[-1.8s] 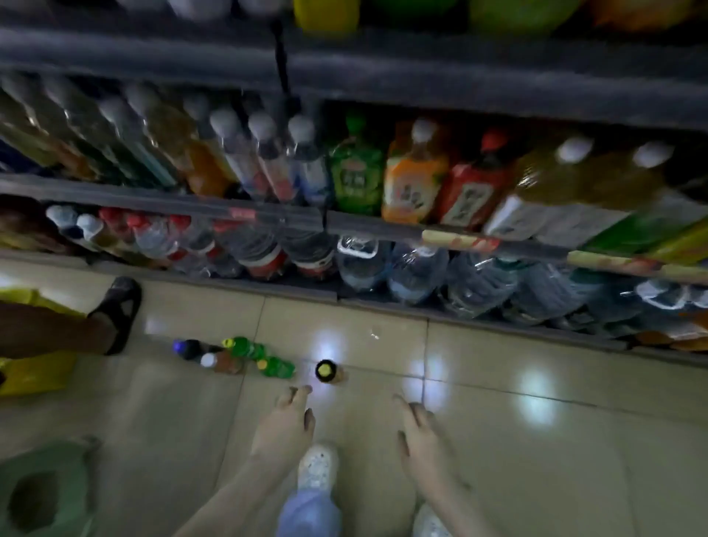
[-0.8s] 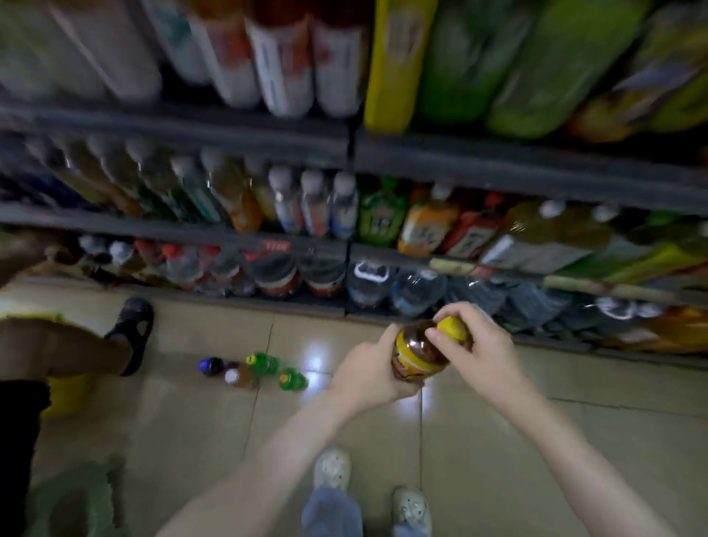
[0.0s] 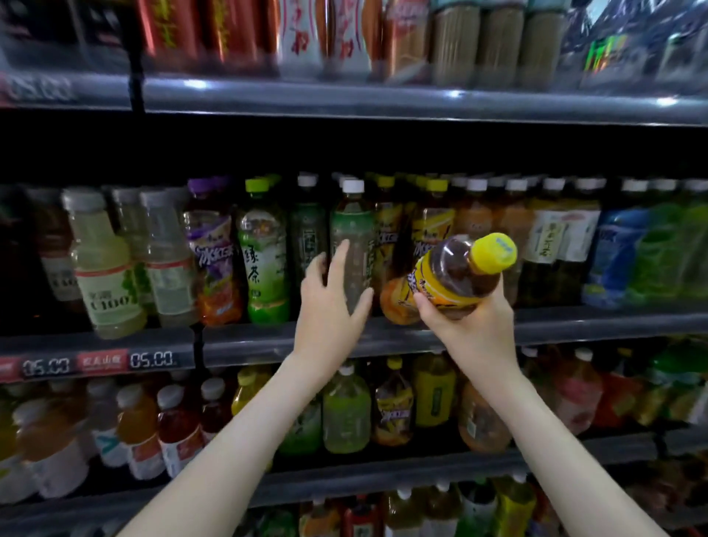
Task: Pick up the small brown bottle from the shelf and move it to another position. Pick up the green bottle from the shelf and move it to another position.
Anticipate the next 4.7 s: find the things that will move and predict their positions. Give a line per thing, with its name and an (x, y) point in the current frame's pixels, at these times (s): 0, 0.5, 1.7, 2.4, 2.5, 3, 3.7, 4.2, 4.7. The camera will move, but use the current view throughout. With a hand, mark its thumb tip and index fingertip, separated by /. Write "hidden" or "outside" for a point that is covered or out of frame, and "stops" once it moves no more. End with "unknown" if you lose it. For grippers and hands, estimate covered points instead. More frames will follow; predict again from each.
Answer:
brown iced tea bottle with yellow cap: (445, 280) (400, 253) hidden hidden hidden hidden hidden hidden hidden
left hand: (372, 289)/(342, 237) (371, 285)/(347, 232) outside outside outside outside outside outside outside
right hand: (413, 296)/(451, 260) (379, 251)/(429, 215) outside outside outside outside outside outside outside

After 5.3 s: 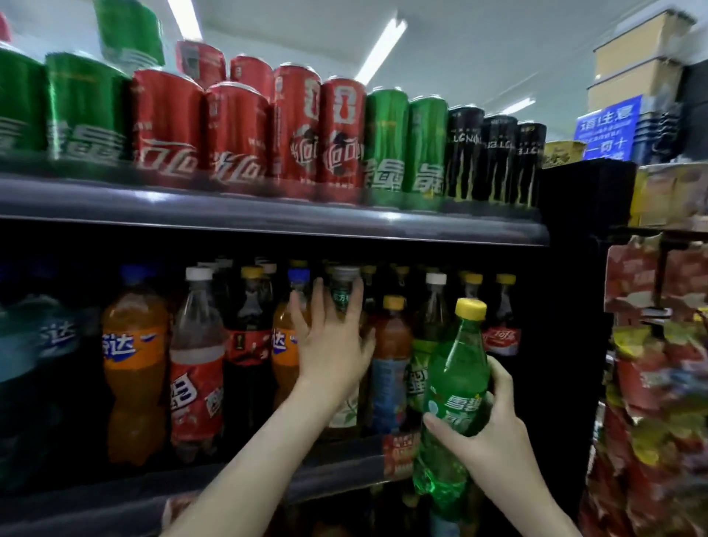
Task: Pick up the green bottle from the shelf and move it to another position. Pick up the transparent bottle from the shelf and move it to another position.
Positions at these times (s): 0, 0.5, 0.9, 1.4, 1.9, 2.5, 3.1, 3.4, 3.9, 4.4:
green Sprite bottle with yellow cap: (454, 401) (465, 397) (462, 384) (405, 370) (344, 346) (307, 352) hidden hidden hidden hidden
large clear bottle of yellow tea with white cap: (346, 354) (355, 365) (345, 373) (269, 389) (212, 402) (201, 448) outside hidden hidden hidden
left hand: (371, 326)/(355, 271) (391, 368)/(378, 313) (373, 373)/(355, 330) (286, 361)/(237, 301) (231, 362)/(186, 299) (220, 402)/(188, 335) outside unknown
right hand: (418, 416)/(474, 351) (425, 419)/(485, 355) (421, 407)/(483, 343) (366, 392)/(434, 336) (316, 363)/(372, 319) (244, 452)/(306, 372) outside unknown

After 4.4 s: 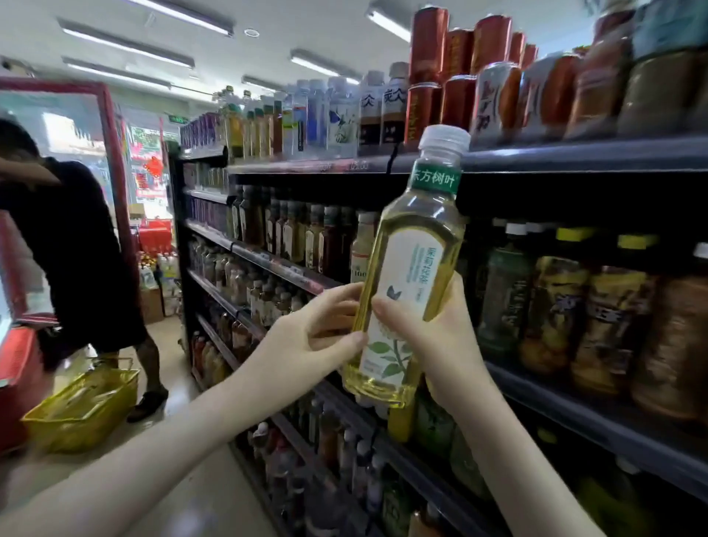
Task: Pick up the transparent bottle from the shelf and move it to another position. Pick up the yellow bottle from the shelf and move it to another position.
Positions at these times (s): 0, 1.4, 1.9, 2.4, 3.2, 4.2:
large clear bottle of yellow tea with white cap: (405, 277) (250, 157) (210, 127) (193, 123) (205, 117) (213, 149)
left hand: (369, 334)/(376, 285) (257, 181)/(247, 143) (228, 164)/(207, 129) (202, 147)/(195, 126) (233, 151)/(230, 133) (217, 175)/(216, 153)
right hand: (372, 306)/(414, 262) (241, 162)/(264, 154) unknown

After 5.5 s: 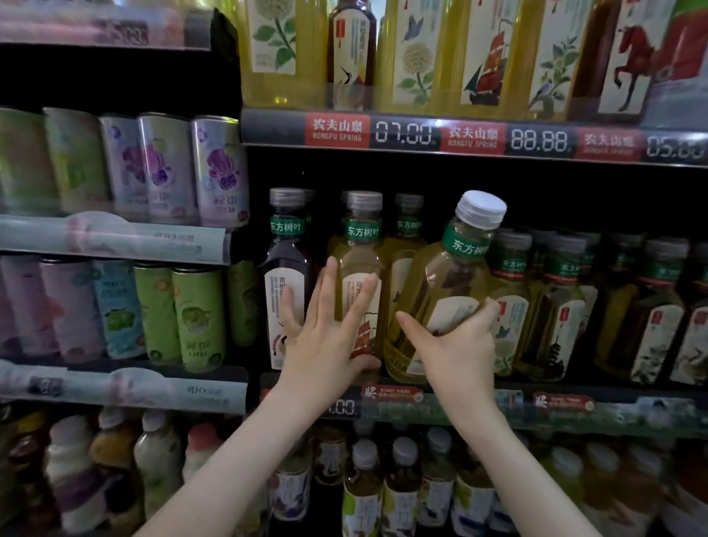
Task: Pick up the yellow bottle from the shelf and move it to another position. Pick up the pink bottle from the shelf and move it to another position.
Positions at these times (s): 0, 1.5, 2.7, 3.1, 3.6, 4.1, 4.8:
large clear bottle of yellow tea with white cap: (440, 297) (426, 303) hidden hidden hidden hidden hidden
left hand: (377, 363)/(368, 272) (461, 438)/(446, 380) outside outside outside outside (683, 469)/(670, 422)
right hand: (396, 313)/(474, 286) (473, 446)/(482, 396) outside outside outside outside outside

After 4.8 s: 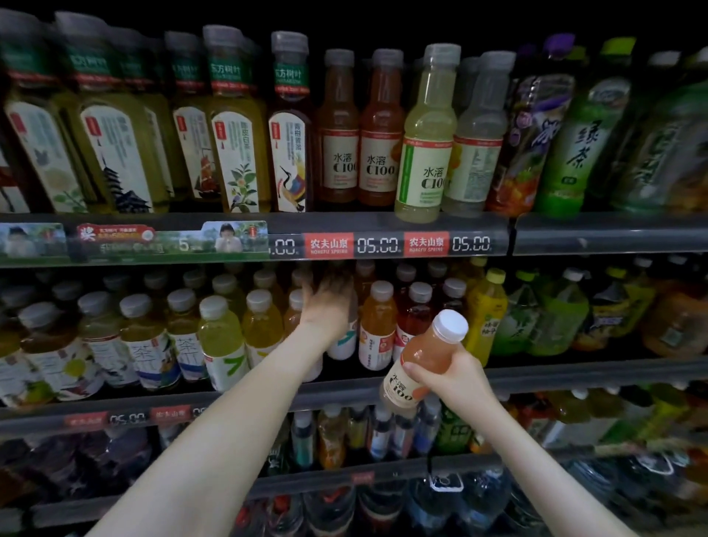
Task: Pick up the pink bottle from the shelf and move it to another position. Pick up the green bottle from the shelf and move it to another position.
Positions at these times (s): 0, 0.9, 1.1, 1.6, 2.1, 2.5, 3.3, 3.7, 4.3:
pink C100 bottle with white cap: (423, 361) (433, 370) (424, 369) (371, 366) (331, 368) (318, 365) (400, 370) (432, 372) (418, 345)
orange vitamin drink bottle with white cap: (377, 327) (377, 327) (377, 327) (377, 327) (377, 327) (377, 327) (377, 327) (384, 343) (367, 345)
left hand: (343, 306)/(349, 268) (350, 306)/(351, 274) (344, 303)/(348, 271) (266, 363)/(286, 315) (215, 349)/(221, 306) (205, 383)/(194, 336) (352, 335)/(374, 295) (402, 319)/(392, 289) (365, 333)/(350, 311)
right hand: (403, 367)/(420, 349) (422, 371)/(437, 353) (413, 371)/(428, 353) (350, 365)/(363, 351) (295, 369)/(309, 354) (276, 363)/(292, 354) (373, 364)/(389, 352) (415, 367)/(430, 352) (407, 339)/(423, 332)

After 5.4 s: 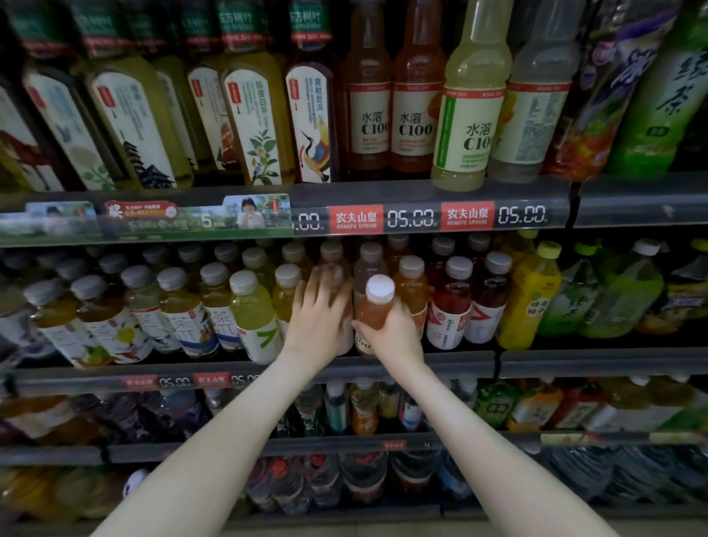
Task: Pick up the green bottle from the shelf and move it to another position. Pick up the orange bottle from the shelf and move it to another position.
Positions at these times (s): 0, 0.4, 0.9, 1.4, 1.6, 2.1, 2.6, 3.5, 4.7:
left hand: (341, 319)/(342, 282) (349, 343)/(353, 294) outside/(341, 503) outside outside outside outside outside outside
right hand: (352, 321)/(378, 301) (365, 323)/(391, 290) (384, 534)/(383, 501) outside outside outside outside outside outside

